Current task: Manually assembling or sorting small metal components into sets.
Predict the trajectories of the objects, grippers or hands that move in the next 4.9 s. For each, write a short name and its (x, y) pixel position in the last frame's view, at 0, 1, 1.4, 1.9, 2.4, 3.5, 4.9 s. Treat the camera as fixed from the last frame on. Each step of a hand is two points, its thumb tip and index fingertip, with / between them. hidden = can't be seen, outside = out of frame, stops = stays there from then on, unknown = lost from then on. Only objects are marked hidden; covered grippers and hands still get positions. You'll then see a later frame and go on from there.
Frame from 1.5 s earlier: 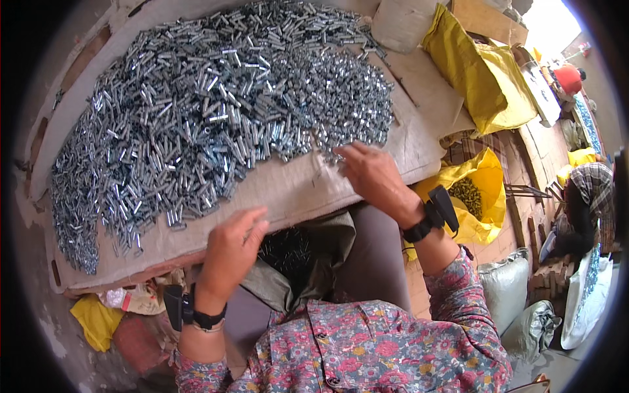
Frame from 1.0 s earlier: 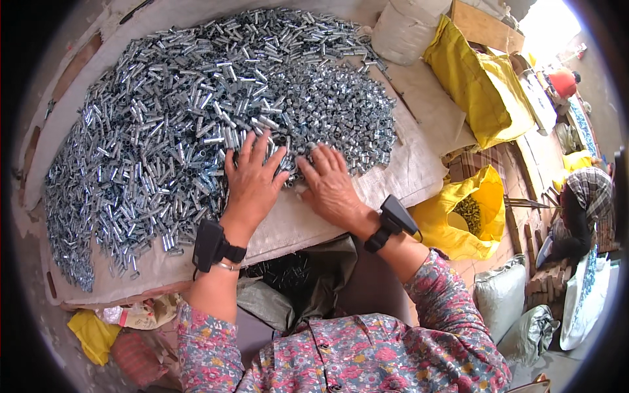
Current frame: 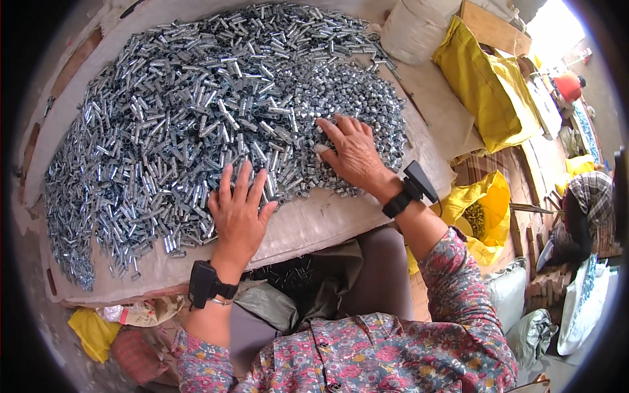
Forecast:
long silver metal sleeve: hidden hidden hidden (278, 218) (269, 243) (287, 258) hidden
left hand: (270, 205)/(261, 172) (276, 215)/(269, 183) (273, 216)/(268, 185) (278, 224)/(275, 207) (274, 245)/(268, 230) (274, 260)/(284, 254) (265, 240)/(259, 239)
right hand: (321, 150)/(322, 121) (354, 127)/(359, 121) (351, 125)/(350, 116) (287, 223)/(282, 211) (349, 213)/(349, 206) (307, 263)/(297, 248) (322, 220)/(330, 211)

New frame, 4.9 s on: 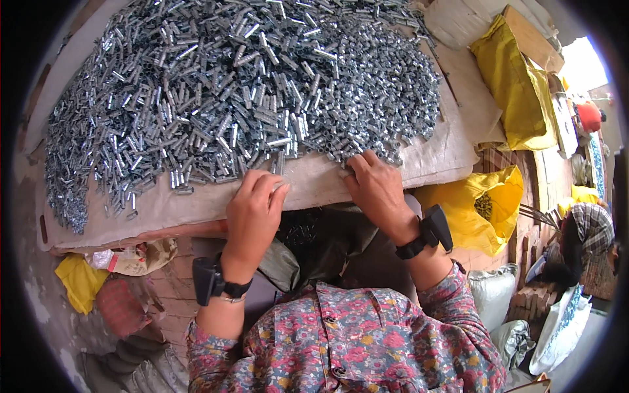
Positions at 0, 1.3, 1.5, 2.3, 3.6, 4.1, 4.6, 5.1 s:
long silver metal sleeve: (278, 185) (308, 219) (309, 222) (315, 235) hidden hidden hidden hidden
long silver metal sleeve: hidden hidden hidden hidden (297, 187) (283, 186) (299, 193) (310, 211)
long silver metal sleeve: hidden hidden hidden hidden (311, 185) (310, 172) stops
small silver nut: hidden (319, 218) (319, 220) (324, 236) hidden hidden hidden hidden
small silver nut: hidden hidden hidden hidden hidden hidden (318, 188) (319, 209)
left hand: (285, 188)/(280, 185) (294, 216)/(304, 212) (296, 219)/(306, 214) (300, 231)/(311, 227) (289, 197)/(291, 182) (273, 185)/(284, 181) (287, 193)/(294, 188) (297, 210)/(305, 205)
right hand: (346, 177)/(355, 170) (329, 224)/(321, 210) (331, 226)/(322, 211) (326, 233)/(324, 230) (327, 197)/(313, 169) (330, 171)/(315, 156) (326, 193)/(321, 180) (327, 216)/(322, 206)

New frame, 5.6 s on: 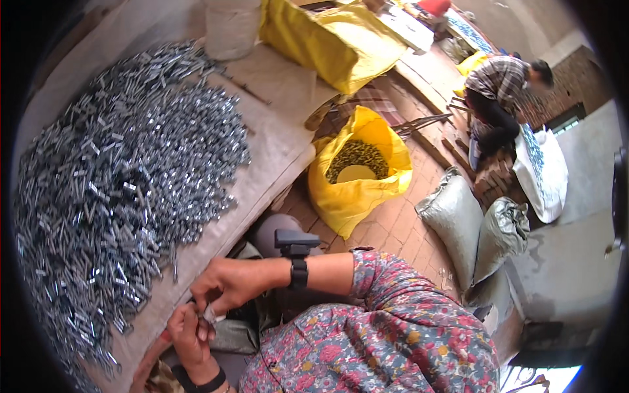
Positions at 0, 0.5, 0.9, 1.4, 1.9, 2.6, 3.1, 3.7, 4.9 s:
long silver metal sleeve: (175, 267) (175, 267) (175, 267) (175, 267) (175, 267) (175, 267) (175, 267) (175, 267) (188, 282)
long silver metal sleeve: hidden hidden (171, 272) (186, 278) (183, 289) (195, 285) (197, 287) (214, 298) hidden
left hand: (186, 307)/(197, 311) (184, 289)/(181, 287) (176, 274)/(170, 266) (181, 278)/(176, 270) (175, 286)/(176, 282) (180, 287)/(188, 286) (183, 288)/(191, 287) (198, 295)/(208, 296) (187, 286)/(181, 268)
right hand: (216, 316)/(206, 310) (203, 246)/(197, 237) (201, 248)/(196, 239) (218, 241)/(204, 232) (218, 240)/(209, 240) (212, 282)/(199, 276) (212, 281)/(202, 277) (209, 289)/(214, 290) (208, 279)/(197, 274)

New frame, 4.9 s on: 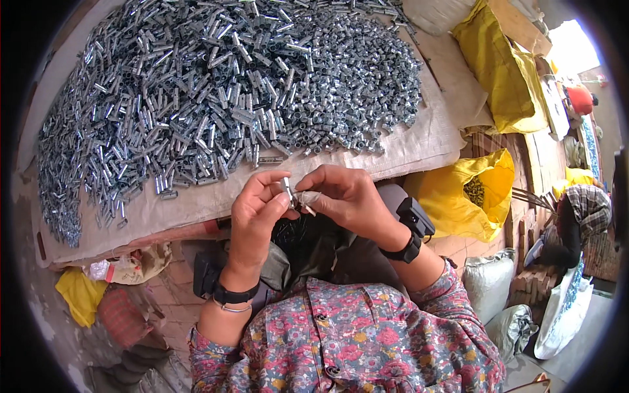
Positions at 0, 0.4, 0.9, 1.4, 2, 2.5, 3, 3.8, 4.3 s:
long silver metal sleeve: (288, 190) (275, 191) (290, 206) (291, 220) hidden hidden hidden hidden hidden
long silver metal sleeve: hidden hidden hidden hidden hidden (265, 181) (274, 199) (293, 233) hidden
small silver nut: hidden hidden hidden hidden hidden (296, 188) (290, 201) hidden hidden
left hand: (284, 194)/(287, 172) (276, 190)/(274, 177) (277, 200)/(282, 198) (280, 213)/(286, 215) (262, 166)/(255, 165) (261, 181)/(257, 165) (269, 196)/(270, 185) (283, 222)/(292, 222) (278, 169)/(275, 162)
right hand: (309, 200)/(300, 188) (303, 208)/(296, 191) (305, 215)/(303, 200) (306, 195)/(301, 182) (318, 162)/(312, 154) (305, 193)/(297, 179) (301, 209)/(295, 197) (307, 237)/(299, 229) (337, 163)/(331, 154)

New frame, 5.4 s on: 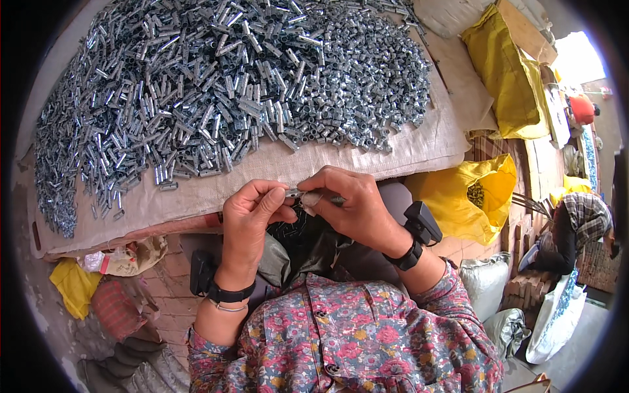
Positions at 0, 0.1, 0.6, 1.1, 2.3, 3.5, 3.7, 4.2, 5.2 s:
long silver metal sleeve: (292, 194) (292, 194) (304, 231) hidden hidden hidden hidden hidden hidden
long silver metal sleeve: (288, 142) (288, 142) (288, 142) (288, 142) (281, 179) (300, 243) (295, 209) (293, 199) (296, 200)
left hand: (279, 189)/(284, 188) (279, 190)/(284, 192) (291, 220)/(296, 223) (301, 176)/(298, 163) (278, 176)/(270, 167) (291, 231)/(297, 229) (282, 204)/(288, 201) (282, 197)/(285, 193) (287, 199)/(290, 200)
right hand: (310, 202)/(305, 186) (310, 203)/(305, 188) (313, 237)/(305, 226) (342, 156)/(342, 150) (304, 197)/(294, 176) (313, 245)/(305, 242) (309, 214)/(300, 204) (311, 210)/(296, 194) (314, 212)/(302, 195)

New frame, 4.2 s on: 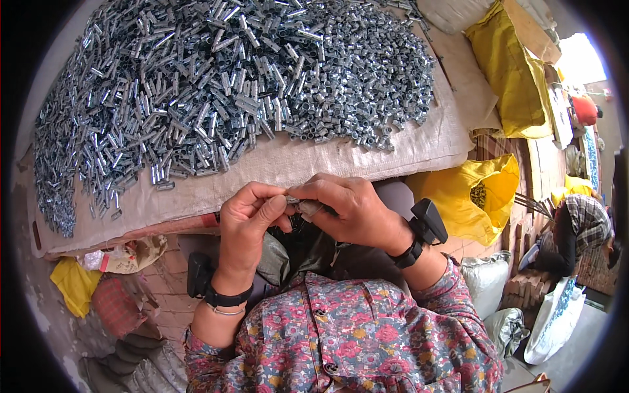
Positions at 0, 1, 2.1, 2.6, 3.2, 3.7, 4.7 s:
long silver metal sleeve: hidden hidden hidden (280, 124) (295, 181) (295, 192) (290, 202)
small silver nut: hidden hidden hidden hidden (305, 176) (305, 190) hidden
left hand: (280, 197)/(284, 193) (285, 199)/(288, 200) (288, 176)/(285, 166) (278, 131)/(276, 117) (282, 184)/(289, 174) (279, 192)/(289, 184) (275, 196)/(288, 199)
right hand: (310, 210)/(295, 195) (313, 213)/(301, 195) (329, 158)/(322, 147) (331, 157)/(325, 147) (318, 183)/(310, 168) (320, 194)/(310, 182) (301, 190)/(301, 187)

